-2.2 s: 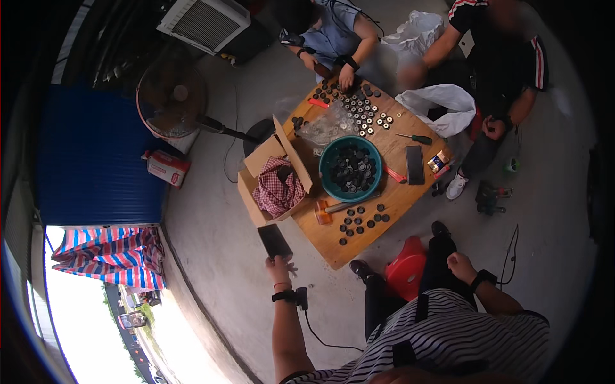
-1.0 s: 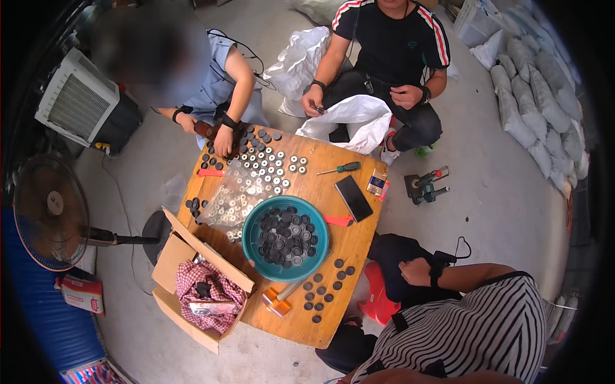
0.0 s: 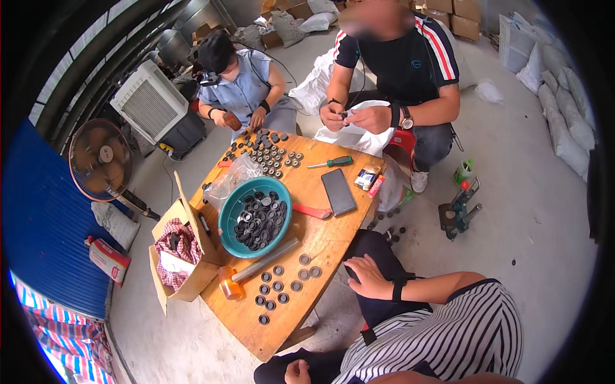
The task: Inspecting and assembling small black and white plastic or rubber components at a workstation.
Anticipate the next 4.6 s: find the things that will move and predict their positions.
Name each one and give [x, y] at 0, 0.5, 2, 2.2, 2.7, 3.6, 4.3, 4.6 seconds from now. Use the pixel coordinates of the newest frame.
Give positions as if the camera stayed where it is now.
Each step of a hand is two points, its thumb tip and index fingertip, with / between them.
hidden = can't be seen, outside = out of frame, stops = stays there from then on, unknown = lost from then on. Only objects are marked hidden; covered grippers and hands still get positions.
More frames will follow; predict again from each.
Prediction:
left hand: [299, 361]/[299, 361] [295, 320]/[268, 312] [294, 308]/[281, 303] [298, 309]/[289, 303] stops
right hand: [351, 280]/[347, 263] [312, 301]/[302, 284] [293, 290]/[292, 278] [296, 285]/[293, 276] [298, 283]/[295, 275] [297, 289]/[294, 275] stops

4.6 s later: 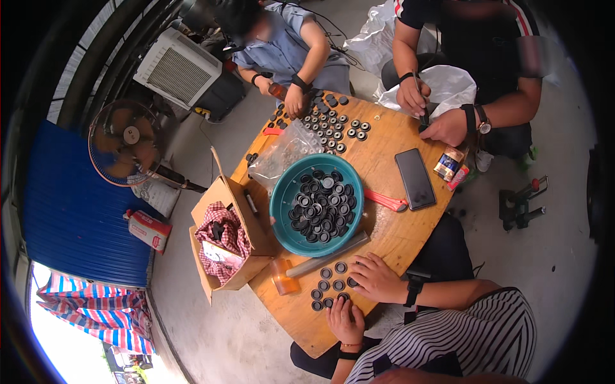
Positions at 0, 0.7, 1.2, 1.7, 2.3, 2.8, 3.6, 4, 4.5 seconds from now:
black round cap: hidden hidden hidden hidden [381, 274] [361, 286] [361, 286] [361, 286] [369, 267]
left hand: [354, 307]/[348, 302] [356, 305]/[351, 298] [356, 306]/[351, 299] [356, 304]/[348, 298] [345, 306]/[319, 300] [348, 312]/[332, 306] [351, 310]/[342, 306] [367, 305]/[354, 295] [367, 290]/[339, 279]
right hand: [357, 290]/[353, 276] [359, 287]/[355, 273] [358, 287]/[355, 272] [363, 282]/[356, 265] [376, 281]/[377, 251] [360, 259]/[353, 233] [318, 209]/[313, 203] [373, 278]/[369, 268] [376, 273]/[360, 253]

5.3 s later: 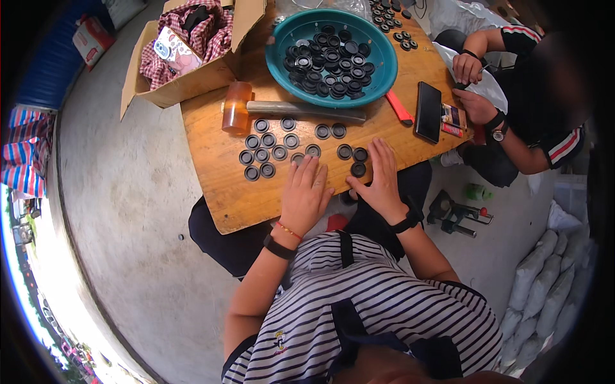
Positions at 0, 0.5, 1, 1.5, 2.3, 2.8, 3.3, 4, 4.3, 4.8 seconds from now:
red utility knife: [399, 108] [399, 108] [399, 108] [393, 102] [369, 152] [346, 180] [341, 186] [324, 168] [327, 170] [335, 157]
black round cap: [358, 169] [335, 172] [330, 169] [325, 167] stops
left hand: [329, 189]/[324, 164] [331, 198]/[318, 170] [304, 182]/[285, 157] [287, 125]/[276, 129] [291, 120]/[277, 119] [286, 123]/[278, 119] [287, 130]/[281, 123] [310, 183]/[307, 177] [310, 193]/[313, 182] [321, 181]/[319, 171]
right hand: [352, 177]/[368, 145] [336, 182]/[345, 156] [310, 165]/[314, 133] [383, 123]/[389, 110] [371, 170]/[371, 154] [354, 184]/[339, 172] [347, 190]/[332, 175] [318, 184]/[314, 173] [322, 185]/[316, 176] [328, 175]/[323, 175]

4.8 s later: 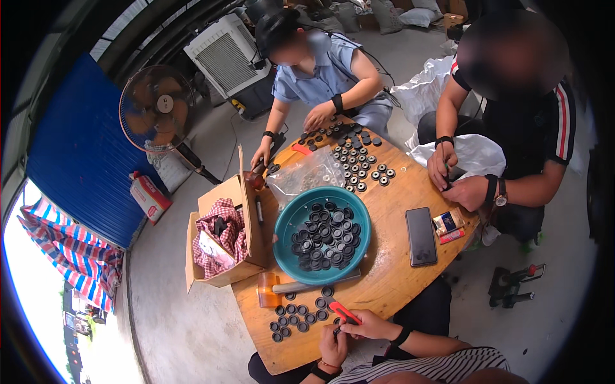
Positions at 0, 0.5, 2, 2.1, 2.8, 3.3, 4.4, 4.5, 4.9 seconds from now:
red utility knife: [344, 313] [326, 348] [328, 378] [326, 382] [329, 367] [325, 383] [328, 381] [327, 382] [328, 361]
black round cap: [337, 331] [291, 355] outside outside outside outside outside stops
left hand: [343, 330]/[339, 324] [299, 349]/[303, 353] outside outside outside [319, 381]/[324, 379] [324, 381]/[328, 382] stops
right hand: [342, 327]/[340, 327] [339, 353]/[335, 337] [335, 379]/[340, 364] [335, 383]/[338, 367] [340, 369]/[340, 356] outside/[336, 368] outside/[344, 369] outside/[343, 371] [332, 366]/[344, 353]

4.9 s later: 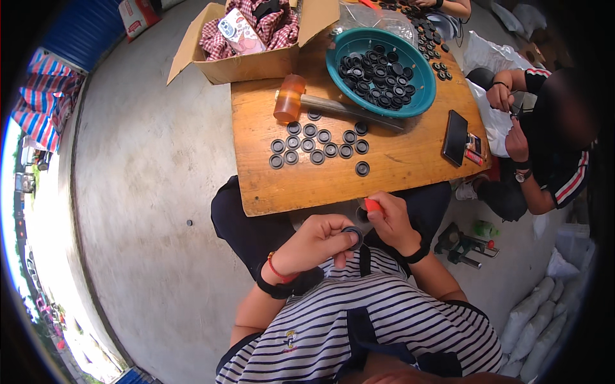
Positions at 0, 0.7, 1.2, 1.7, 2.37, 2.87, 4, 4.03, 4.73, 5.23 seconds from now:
red utility knife: [372, 206] [370, 210] [371, 177] [350, 134] [371, 198] [365, 223] [358, 224] [357, 224] [364, 230] [361, 219]
black round cap: [352, 237] [348, 231] [319, 195] [308, 172] stops
black round cap: [349, 136] [349, 136] [349, 136] [350, 164] [350, 211] [342, 210] [335, 217] [334, 217] [340, 220] [342, 228]
left hand: [353, 238]/[356, 244] [351, 235]/[351, 239] [324, 199]/[321, 196] [318, 185]/[308, 169] [348, 220]/[346, 218] [337, 208]/[335, 223] [333, 217]/[333, 228] [332, 217]/[333, 228] [340, 219]/[346, 223] [340, 230]/[343, 237]
right hand: [362, 217]/[369, 207] [358, 216]/[356, 215] [358, 178]/[357, 172] [349, 142]/[358, 135] [356, 206]/[351, 210] [356, 233]/[363, 216] [349, 235]/[357, 222] [348, 234]/[356, 222] [354, 241]/[356, 215] [353, 229]/[355, 209]

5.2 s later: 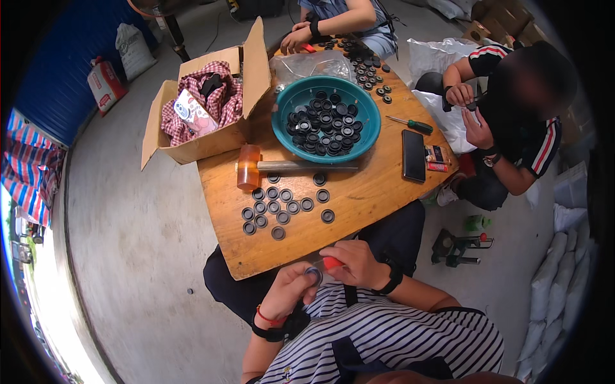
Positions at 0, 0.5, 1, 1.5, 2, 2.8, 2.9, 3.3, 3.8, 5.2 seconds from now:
red utility knife: [332, 262] [338, 263] [334, 262] [334, 267] [332, 267] [337, 270] [336, 255] [335, 270] [342, 228] [340, 246]
black round cap: [313, 276] [313, 264] [313, 267] [310, 265] [308, 266] [315, 269] [318, 276] [312, 268] [281, 256] [257, 234]
black round cap: [285, 195] [285, 195] [285, 195] [285, 195] [285, 195] [285, 195] [285, 195] [285, 195] [285, 195] [298, 239]
left hand: [314, 277]/[318, 282] [313, 264]/[315, 269] [312, 264]/[314, 274] [311, 262]/[311, 272] [308, 263]/[309, 273] [316, 268]/[318, 277] [317, 270]/[318, 279] [314, 265]/[316, 275] [282, 254]/[280, 251] [298, 236]/[298, 239]
right hand: [325, 273]/[325, 255] [334, 271]/[328, 252] [326, 275]/[326, 254] [327, 278]/[326, 256] [324, 278]/[324, 257] [329, 282]/[331, 261] [327, 276]/[329, 257] [327, 282]/[330, 261] [332, 237]/[338, 224] [332, 257]/[331, 236]

